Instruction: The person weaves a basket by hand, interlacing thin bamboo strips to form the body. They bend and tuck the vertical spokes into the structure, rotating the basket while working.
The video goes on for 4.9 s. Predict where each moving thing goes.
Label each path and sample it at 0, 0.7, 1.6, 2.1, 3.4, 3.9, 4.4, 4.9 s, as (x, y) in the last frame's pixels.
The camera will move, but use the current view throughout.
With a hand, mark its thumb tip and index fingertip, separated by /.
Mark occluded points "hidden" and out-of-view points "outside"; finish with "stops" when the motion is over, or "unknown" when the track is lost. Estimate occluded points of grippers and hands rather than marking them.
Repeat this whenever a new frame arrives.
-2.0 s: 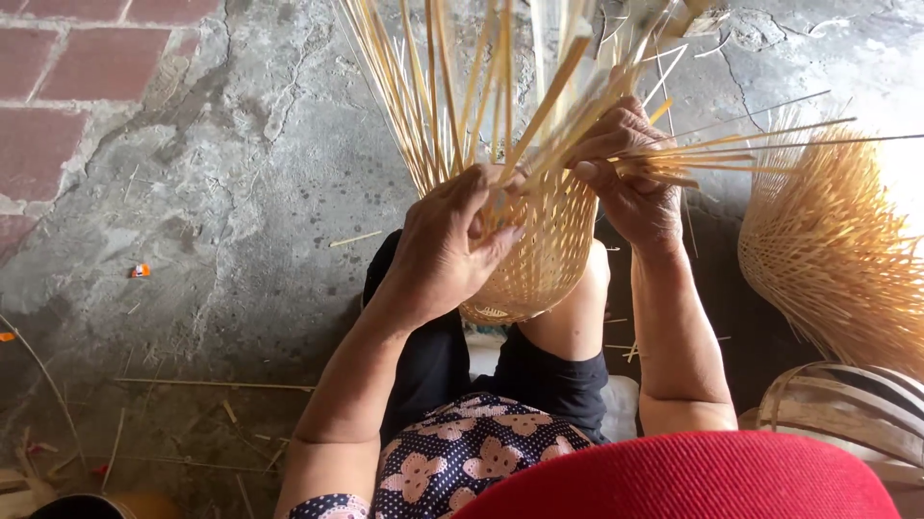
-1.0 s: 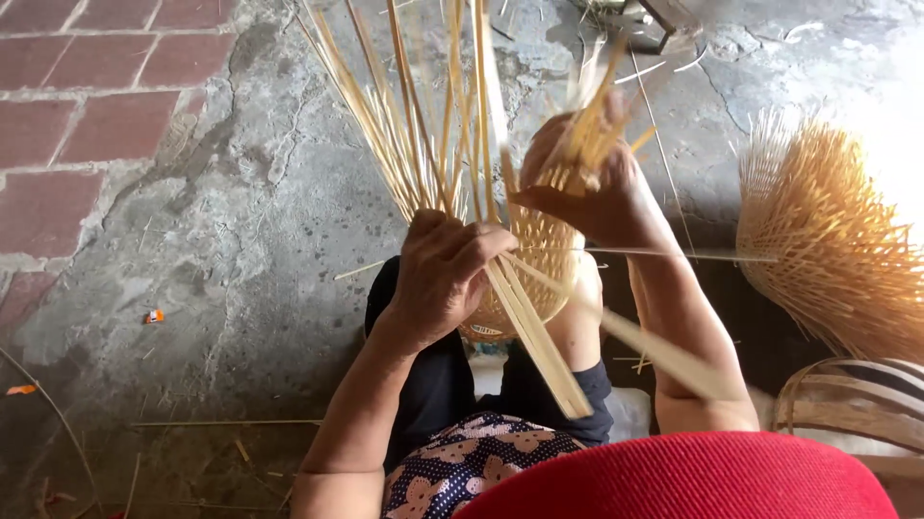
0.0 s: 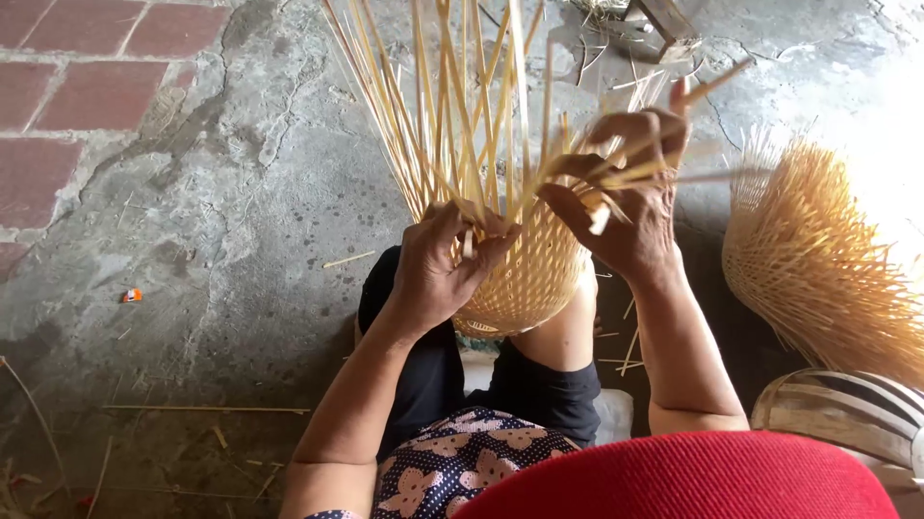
partly woven bamboo basket: (528, 248) (525, 249) (513, 243) (505, 251) (526, 250) (523, 255) (503, 242) (501, 243)
left hand: (509, 242)/(501, 230) (512, 239)/(505, 238) (496, 233)/(482, 227) (494, 228)/(484, 224) (512, 238)/(516, 234) (520, 225)/(505, 220) (480, 201)/(467, 159) (498, 212)/(476, 175)
right hand: (533, 194)/(554, 172) (531, 209)/(532, 183) (504, 184)/(516, 159) (496, 206)/(506, 190) (523, 174)/(541, 153) (525, 206)/(535, 200) (544, 162)/(554, 161) (539, 164)/(545, 160)

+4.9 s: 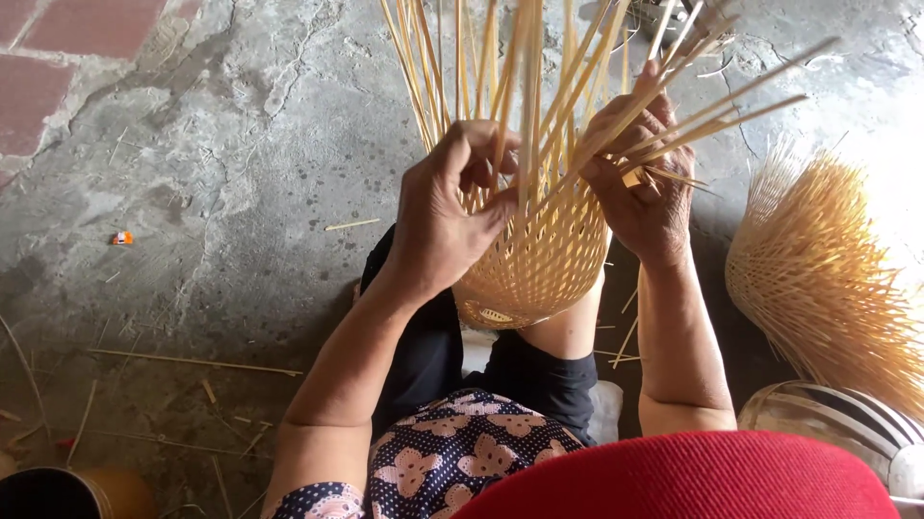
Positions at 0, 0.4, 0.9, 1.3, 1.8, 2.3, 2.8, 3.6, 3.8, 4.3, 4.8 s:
partly woven bamboo basket: (528, 231) (529, 233) (535, 238) (547, 243) (548, 239) (550, 241) (551, 249) (541, 250) stops
left hand: (527, 197)/(511, 156) (520, 213)/(507, 126) (525, 221)/(525, 196) (529, 216)/(528, 216) (570, 211)/(554, 202) (558, 201)/(551, 191) (538, 220)/(537, 214) (534, 212)/(523, 200) (533, 223)/(535, 194) (517, 208)/(517, 214) (523, 217)/(513, 209)
right hand: (580, 151)/(586, 147) (579, 155)/(587, 149) (568, 160)/(571, 158) (574, 171)/(583, 141) (604, 158)/(614, 141) (565, 150)/(578, 149) (540, 184)/(553, 171) (551, 208)/(574, 182) (570, 156)/(580, 156) (527, 188)/(540, 159) (565, 159)/(586, 149)

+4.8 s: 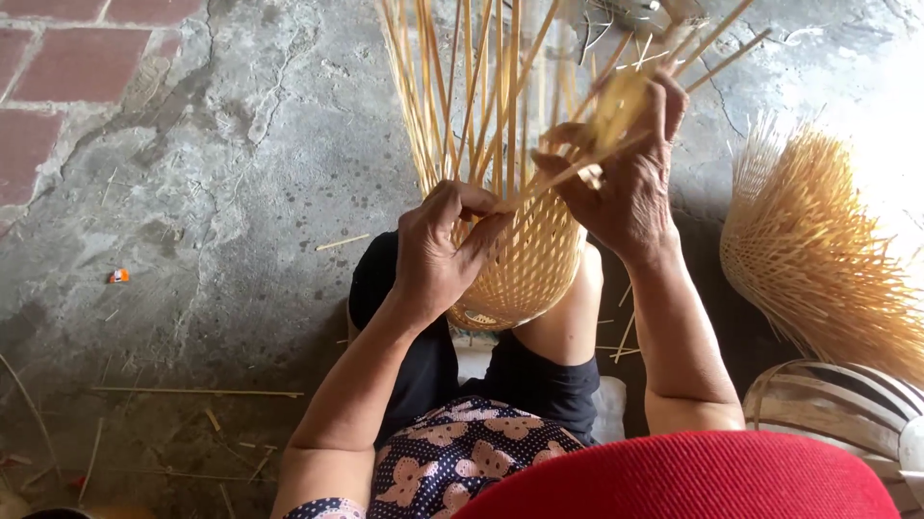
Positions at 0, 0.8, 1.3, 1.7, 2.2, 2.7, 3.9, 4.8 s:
partly woven bamboo basket: (525, 242) (516, 249) (507, 231) (518, 227) (515, 230) (525, 232) (516, 233) (524, 243)
left hand: (507, 218)/(495, 211) (510, 215)/(493, 208) (499, 174)/(493, 171) (478, 179)/(473, 170) (487, 193)/(468, 151) (506, 234)/(474, 209) (503, 233)/(491, 183) (512, 234)/(508, 225)
right hand: (545, 158)/(564, 147) (520, 209)/(533, 197) (563, 158)/(575, 181) (622, 164)/(631, 157) (522, 128)/(528, 134) (537, 153)/(548, 154) (531, 167)/(545, 161) (528, 196)/(542, 176)

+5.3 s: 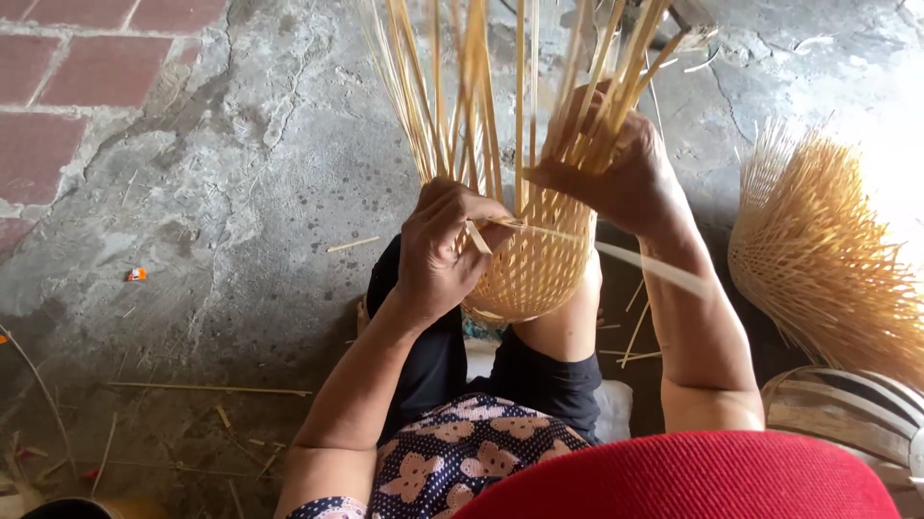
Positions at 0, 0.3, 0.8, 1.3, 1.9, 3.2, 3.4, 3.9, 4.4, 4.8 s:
left hand: (513, 229)/(500, 222) (513, 230)/(508, 231) (512, 227)/(501, 226) (506, 232)/(509, 236) (506, 217)/(494, 216) (480, 175)/(462, 129) (485, 201)/(469, 183) (495, 213)/(479, 193) (505, 238)/(498, 205) (509, 226)/(499, 208)
right hand: (531, 170)/(547, 158) (514, 206)/(554, 167) (525, 174)/(562, 159) (506, 184)/(551, 161) (532, 165)/(555, 140) (608, 150)/(618, 116) (633, 148)/(636, 116) (612, 129)/(583, 79) (549, 146)/(553, 145) (545, 151)/(552, 157)

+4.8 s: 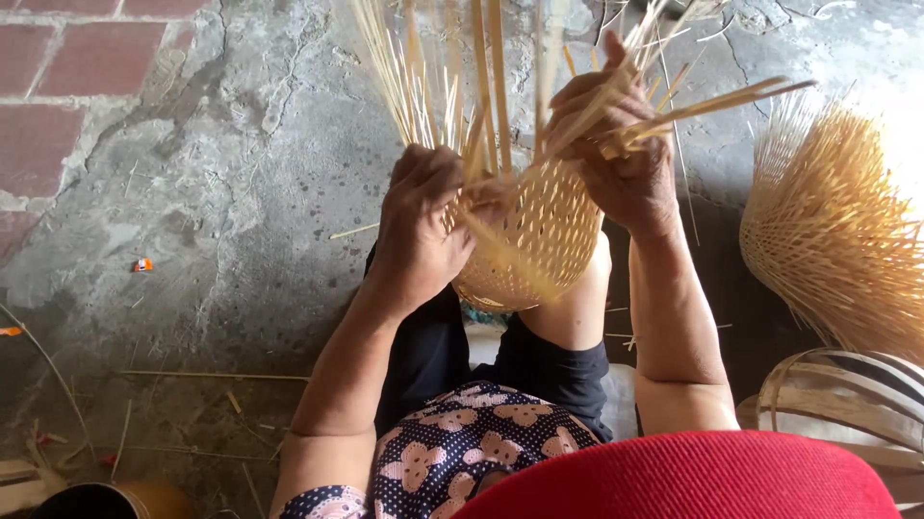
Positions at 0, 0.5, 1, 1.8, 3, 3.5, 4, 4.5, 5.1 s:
left hand: (507, 213)/(495, 195) (523, 215)/(502, 171) (515, 195)/(507, 183) (524, 236)/(502, 233) (505, 225)/(500, 220) (496, 219)/(483, 207) (497, 202)/(501, 197) (549, 207)/(550, 193) (520, 222)/(523, 210)
right hand: (543, 132)/(551, 138) (539, 136)/(548, 136) (530, 152)/(542, 157) (504, 187)/(515, 156) (506, 196)/(529, 149) (503, 181)/(510, 150) (551, 128)/(555, 134) (554, 118)/(562, 109) (511, 162)/(531, 125)

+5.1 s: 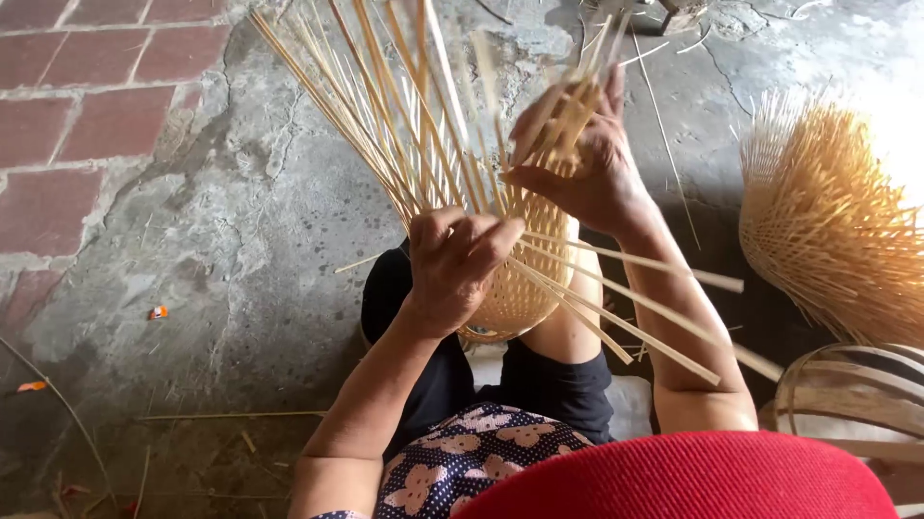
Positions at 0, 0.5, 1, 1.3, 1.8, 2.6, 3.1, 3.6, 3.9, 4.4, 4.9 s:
left hand: (514, 238)/(516, 226) (509, 223)/(497, 214) (507, 231)/(502, 235) (513, 241)/(506, 245) (518, 226)/(493, 224) (482, 214)/(456, 176) (512, 248)/(500, 222) (508, 238)/(504, 237) (506, 231)/(487, 229) (508, 210)/(490, 215) (501, 236)/(484, 217)
right hand: (504, 182)/(521, 148) (523, 212)/(543, 199) (523, 191)/(530, 168) (506, 208)/(522, 170) (527, 205)/(543, 178) (537, 180)/(541, 152) (546, 185)/(557, 133) (514, 208)/(541, 176) (520, 211)/(530, 198) (514, 189)/(526, 179) (512, 195)/(529, 171)

